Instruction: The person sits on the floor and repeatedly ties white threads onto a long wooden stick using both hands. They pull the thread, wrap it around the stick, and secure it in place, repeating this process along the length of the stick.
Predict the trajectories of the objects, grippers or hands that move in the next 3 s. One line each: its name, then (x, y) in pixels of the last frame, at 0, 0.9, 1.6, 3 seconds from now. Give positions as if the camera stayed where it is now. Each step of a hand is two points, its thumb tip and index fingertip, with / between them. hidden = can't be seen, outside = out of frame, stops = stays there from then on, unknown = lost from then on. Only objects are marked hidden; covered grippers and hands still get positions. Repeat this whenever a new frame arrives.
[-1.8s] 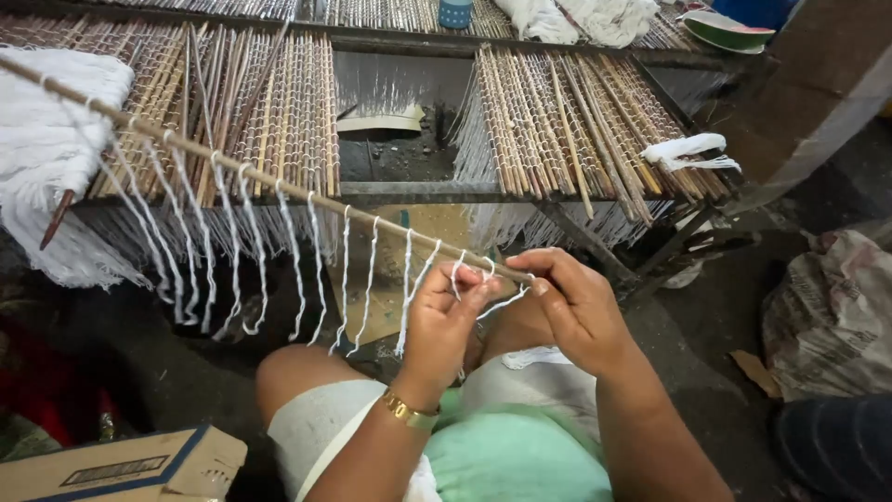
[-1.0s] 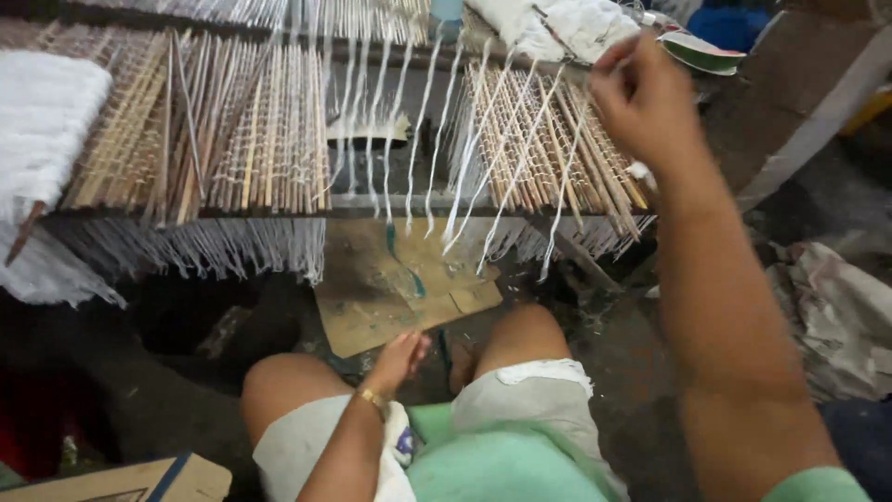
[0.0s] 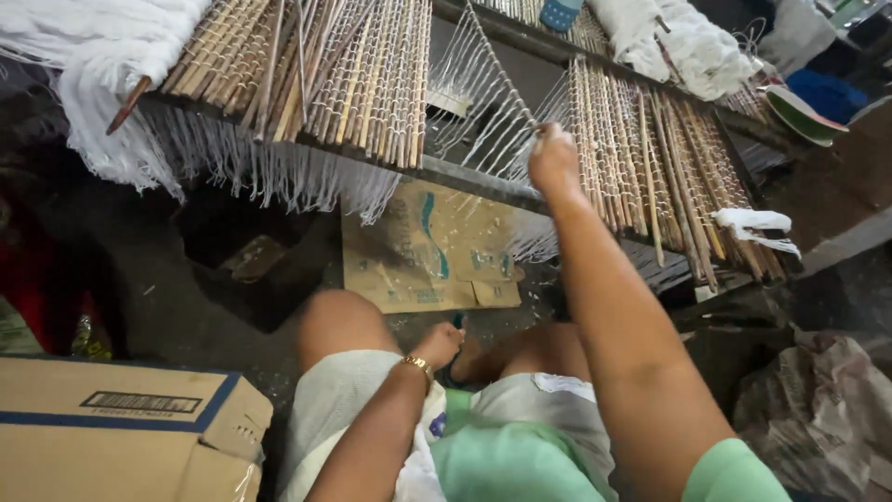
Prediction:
wooden stick with hanging white threads: (499, 67) (426, 96) hidden hidden
left hand: (463, 331)/(461, 342) (464, 338)/(463, 346) (486, 374)/(488, 369) (545, 352)/(542, 325)
right hand: (540, 143)/(538, 132) (466, 138)/(470, 123) (683, 214)/(696, 216) (587, 364)/(600, 364)

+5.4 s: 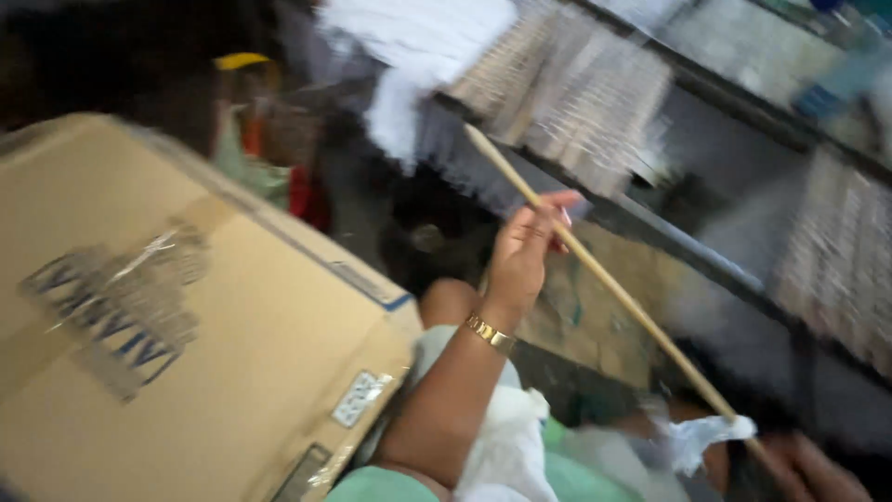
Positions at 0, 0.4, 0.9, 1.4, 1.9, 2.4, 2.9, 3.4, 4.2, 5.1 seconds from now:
long pale wooden stick: (627, 303) (691, 322) (688, 309) (675, 309) (670, 310) (678, 302) (681, 302) (654, 293) (670, 281) (688, 311)
small bundle of white threads: hidden (684, 382) (723, 384) (726, 398) (715, 399) (714, 397) (713, 402) (704, 393) (719, 403) (765, 409)
left hand: (555, 214)/(573, 201) (629, 280)/(637, 288) (722, 383)/(724, 366) (713, 387)/(712, 377) (697, 348)/(701, 354) (697, 332)/(691, 348) (694, 331)/(704, 344) (696, 369)/(700, 376) (695, 349)/(697, 346) (650, 292)/(653, 306)

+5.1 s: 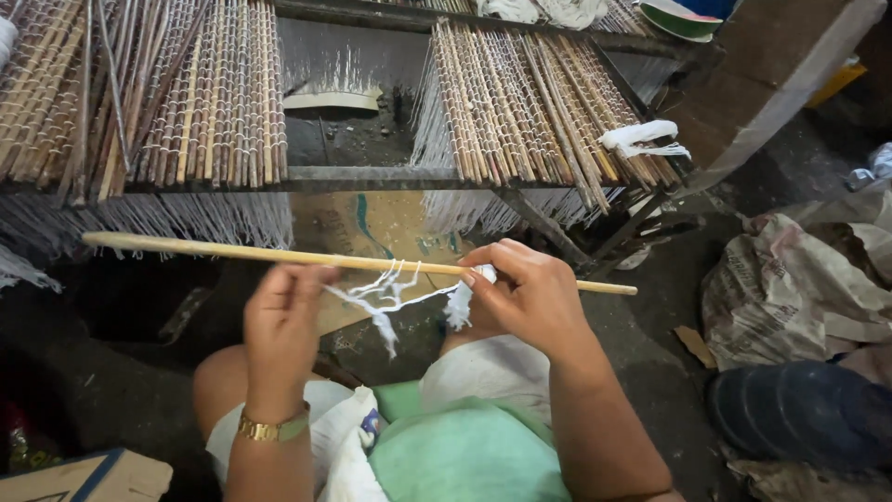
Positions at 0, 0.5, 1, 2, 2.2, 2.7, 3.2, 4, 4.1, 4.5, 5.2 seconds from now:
long pale wooden stick: (362, 264) (454, 174) (412, 265) (325, 251) (353, 256) (407, 255) (454, 233) (453, 249) (446, 252) (390, 259) (351, 249)
small bundle of white threads: (463, 297) (500, 277) (455, 318) (430, 322) (423, 327) (456, 310) (466, 287) (460, 305) (451, 317) (459, 309) (451, 309)
left hand: (324, 269)/(340, 277) (353, 315)/(352, 330) (413, 286)/(404, 270) (319, 264)/(349, 291) (262, 263)/(293, 277) (225, 261)/(238, 251) (232, 262)/(255, 262) (341, 242)/(352, 219) (325, 245)/(338, 225) (367, 264)/(364, 233) (450, 285)/(451, 280)
right hand: (466, 276)/(466, 272) (540, 237)/(539, 233) (482, 274)/(482, 271) (449, 279)/(446, 275) (443, 280)/(437, 268) (476, 261)/(479, 261) (504, 246)/(510, 236) (491, 260)/(497, 255) (486, 266)/(488, 264) (487, 265)/(473, 259) (474, 275)/(463, 267)

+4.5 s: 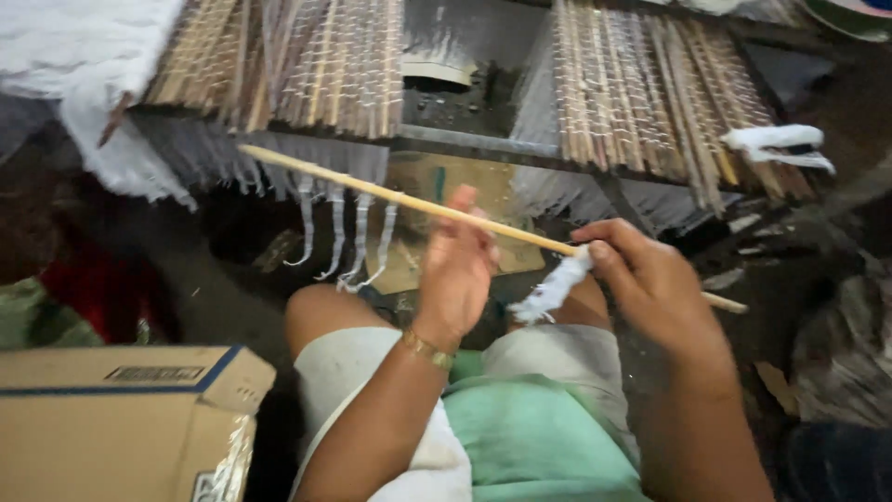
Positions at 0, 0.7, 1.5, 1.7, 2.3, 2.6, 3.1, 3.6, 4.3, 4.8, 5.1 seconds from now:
long pale wooden stick: (495, 227) (462, 211) (460, 198) (440, 203) (441, 217) (431, 210) (463, 198) (460, 183) (461, 187) (457, 193) (476, 203)
small bundle of white threads: (555, 287) (547, 287) (542, 283) (552, 280) (537, 291) (541, 292) (539, 282) (540, 281) (541, 279) (539, 283) (530, 273)
left hand: (469, 229)/(468, 200) (548, 263)/(549, 259) (524, 254)/(517, 243) (548, 268)/(544, 270) (533, 262)/(530, 267) (550, 275)/(526, 279) (492, 232)/(489, 223) (456, 207)/(468, 233) (473, 211)/(486, 226) (445, 212)/(466, 235) (385, 200)/(406, 184)
right hand: (595, 248)/(578, 241) (579, 256)/(568, 247) (568, 260)/(573, 251) (554, 267)/(562, 255) (572, 246)/(567, 250) (575, 240)/(563, 248) (587, 257)/(594, 251) (569, 246)/(569, 234) (569, 243)/(570, 234) (560, 250)/(556, 237) (557, 245)/(559, 236)

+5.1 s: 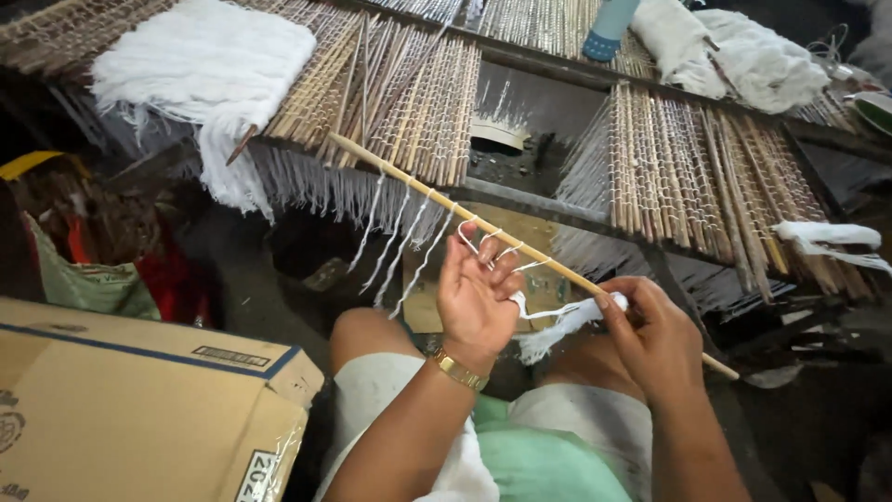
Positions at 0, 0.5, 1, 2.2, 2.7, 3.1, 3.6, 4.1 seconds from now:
long pale wooden stick: (530, 251) (654, 193) (626, 272) (572, 262) (472, 225) (452, 203) (449, 202) (441, 193)
small bundle of white threads: (571, 322) (642, 302) (624, 335) (605, 330) (583, 335) (588, 342) (589, 343) (602, 325)
left hand: (450, 238)/(471, 226) (447, 274)/(461, 292) (494, 237)/(513, 209) (570, 288)/(574, 299) (572, 296)/(570, 277) (554, 282)/(569, 292) (574, 295)/(572, 308) (613, 338)/(589, 316)
right hand: (600, 300)/(602, 293) (700, 236)/(713, 235) (665, 298)/(670, 291) (630, 303)/(628, 291) (634, 308)/(617, 300) (627, 313)/(626, 299) (623, 315)/(621, 300) (634, 308)/(615, 301)

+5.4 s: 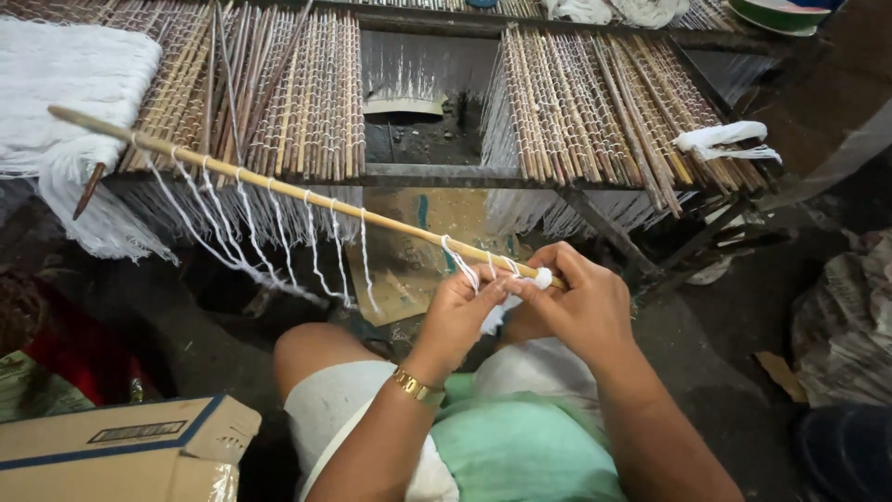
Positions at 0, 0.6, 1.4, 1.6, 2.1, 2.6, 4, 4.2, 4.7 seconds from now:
long pale wooden stick: (321, 201) (337, 199) (346, 199) (347, 200) (336, 193) (317, 182) (320, 211) (319, 209) (309, 204)
left hand: (506, 279)/(511, 280) (484, 272)/(484, 265) (454, 262)/(447, 243) (453, 258)/(459, 254) (460, 259)/(454, 268) (433, 252)/(442, 269) (508, 280)/(518, 269) (512, 297)/(508, 292) (522, 298)/(494, 307)
right hand: (517, 288)/(536, 276) (538, 273)/(547, 266) (556, 275)/(558, 268) (559, 276)/(556, 266) (551, 276)/(550, 268) (527, 275)/(528, 271) (541, 273)/(521, 272) (534, 279)/(518, 270) (533, 276)/(513, 266)

